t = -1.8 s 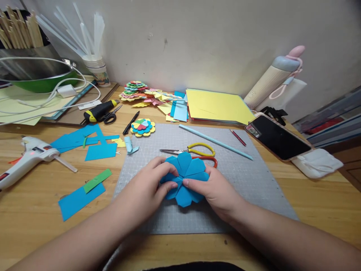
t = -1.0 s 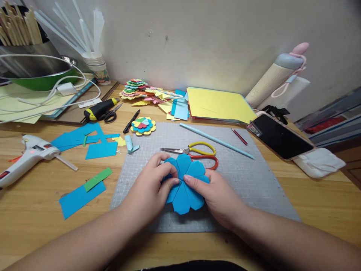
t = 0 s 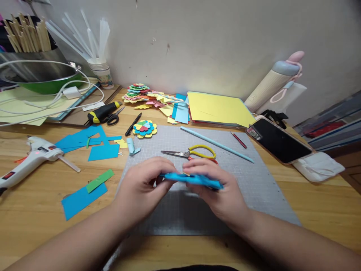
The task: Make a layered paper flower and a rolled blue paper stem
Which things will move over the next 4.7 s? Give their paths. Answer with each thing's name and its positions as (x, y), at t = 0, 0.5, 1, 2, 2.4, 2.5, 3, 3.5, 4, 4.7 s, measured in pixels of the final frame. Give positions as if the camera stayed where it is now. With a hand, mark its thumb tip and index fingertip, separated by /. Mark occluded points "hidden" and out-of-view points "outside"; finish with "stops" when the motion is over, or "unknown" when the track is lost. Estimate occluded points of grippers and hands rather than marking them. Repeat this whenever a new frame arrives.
large blue paper flower: (191, 180) (183, 178) (191, 168) (187, 175) (188, 179) (189, 184) (192, 194) (192, 194) (189, 190) (184, 176)
left hand: (173, 176)/(180, 177) (163, 173)/(177, 180) (174, 171)/(171, 146) (177, 179)/(183, 177) (174, 169)/(174, 175) (177, 172)/(176, 180) (183, 179)/(182, 188) (183, 179)/(182, 190) (186, 181)/(181, 185) (180, 168)/(178, 171)
right hand: (187, 181)/(186, 170) (206, 164)/(178, 171) (191, 174)/(182, 167) (191, 172)/(186, 184) (214, 175)/(216, 172) (200, 176)/(201, 164) (194, 175)/(194, 177) (193, 177)/(196, 188) (193, 168)/(197, 174) (191, 170)/(186, 168)

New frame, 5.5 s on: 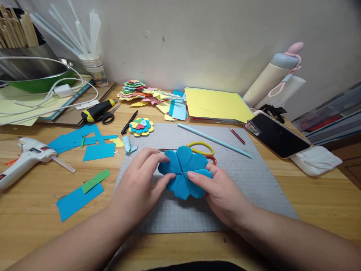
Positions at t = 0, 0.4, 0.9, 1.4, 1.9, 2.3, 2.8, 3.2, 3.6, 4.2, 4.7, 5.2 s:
large blue paper flower: (184, 173) (182, 177) (184, 178) (184, 178) (180, 182) (179, 187) (179, 183) (182, 177) (183, 178) (183, 186) (177, 166) (184, 175)
left hand: (169, 171)/(170, 162) (174, 175)/(169, 162) (169, 169)/(173, 167) (165, 162)/(172, 162) (167, 168)/(166, 165) (166, 172)/(165, 176) (171, 172)/(170, 180) (173, 172)/(172, 175) (177, 179)/(179, 172) (178, 179)/(170, 184) (172, 164)/(168, 166) (172, 176)/(179, 167)
right hand: (186, 171)/(182, 168) (185, 178)/(179, 168) (186, 173)/(180, 169) (186, 173)/(180, 169) (182, 182)/(176, 175) (177, 183)/(179, 186) (178, 181)/(178, 184) (183, 173)/(180, 173) (184, 174)/(181, 173) (182, 180)/(181, 183) (186, 174)/(177, 167) (184, 175)/(180, 169)

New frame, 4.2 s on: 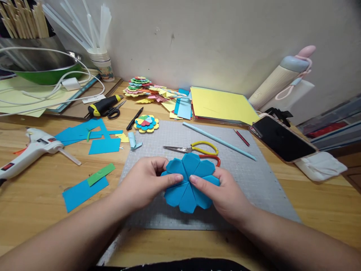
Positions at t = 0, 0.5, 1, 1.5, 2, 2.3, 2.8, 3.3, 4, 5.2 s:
large blue paper flower: (189, 183) (184, 163) (190, 172) (189, 178) (186, 163) (186, 163) (183, 168) (183, 168) (182, 172) (181, 164)
left hand: (185, 176)/(176, 181) (179, 160)/(174, 163) (177, 173)/(185, 164) (177, 176)/(180, 177) (181, 179)/(186, 182) (183, 181)/(185, 185) (183, 173)/(180, 176) (182, 172)/(180, 176) (188, 177)/(178, 168) (178, 157)/(186, 165)
right hand: (189, 177)/(187, 180) (194, 171)/(183, 164) (191, 172)/(186, 167) (189, 180)/(184, 175) (194, 165)/(186, 170) (194, 166)/(186, 171) (192, 171)/(180, 172) (191, 173)/(180, 175) (191, 175)/(180, 178) (189, 172)/(187, 184)

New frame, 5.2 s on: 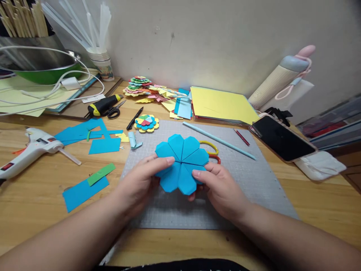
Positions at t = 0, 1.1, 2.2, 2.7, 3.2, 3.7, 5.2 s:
large blue paper flower: (181, 163) (177, 171) (181, 176) (186, 209) (189, 207) (186, 170) (189, 193)
scissors with yellow and red handles: (209, 150) (209, 150) (209, 150) (209, 150) (209, 150) (209, 150) (194, 148)
left hand: (178, 156)/(186, 164) (183, 165)/(179, 173) (187, 178)/(187, 175) (179, 196)/(190, 198) (189, 197)/(189, 193) (192, 180)/(183, 169) (190, 215)/(196, 183)
right hand: (190, 171)/(188, 183) (187, 171)/(186, 185) (191, 176)/(186, 175) (216, 197)/(200, 198) (217, 193)/(201, 196) (192, 172)/(194, 161) (198, 158)/(188, 146)

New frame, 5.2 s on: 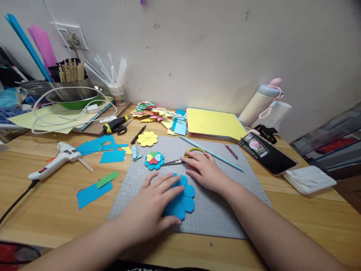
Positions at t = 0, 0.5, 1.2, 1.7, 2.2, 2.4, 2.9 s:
large blue paper flower: (177, 197) (176, 194) (167, 189) (167, 194) (167, 195) (167, 190) (168, 188)
scissors with yellow and red handles: (183, 160) (193, 159) (206, 167) (203, 171) stops
left hand: (178, 218)/(184, 189) (175, 205)/(172, 180) (156, 199)/(148, 201) (155, 199)/(154, 195) (151, 196)/(153, 189) (151, 199)/(152, 199) (136, 191)/(136, 172)
right hand: (189, 169)/(181, 159) (190, 174)/(188, 164) (195, 177)/(180, 163) (174, 211)/(162, 190) (169, 225)/(168, 192) (183, 204)/(174, 181) (194, 184)/(181, 172)

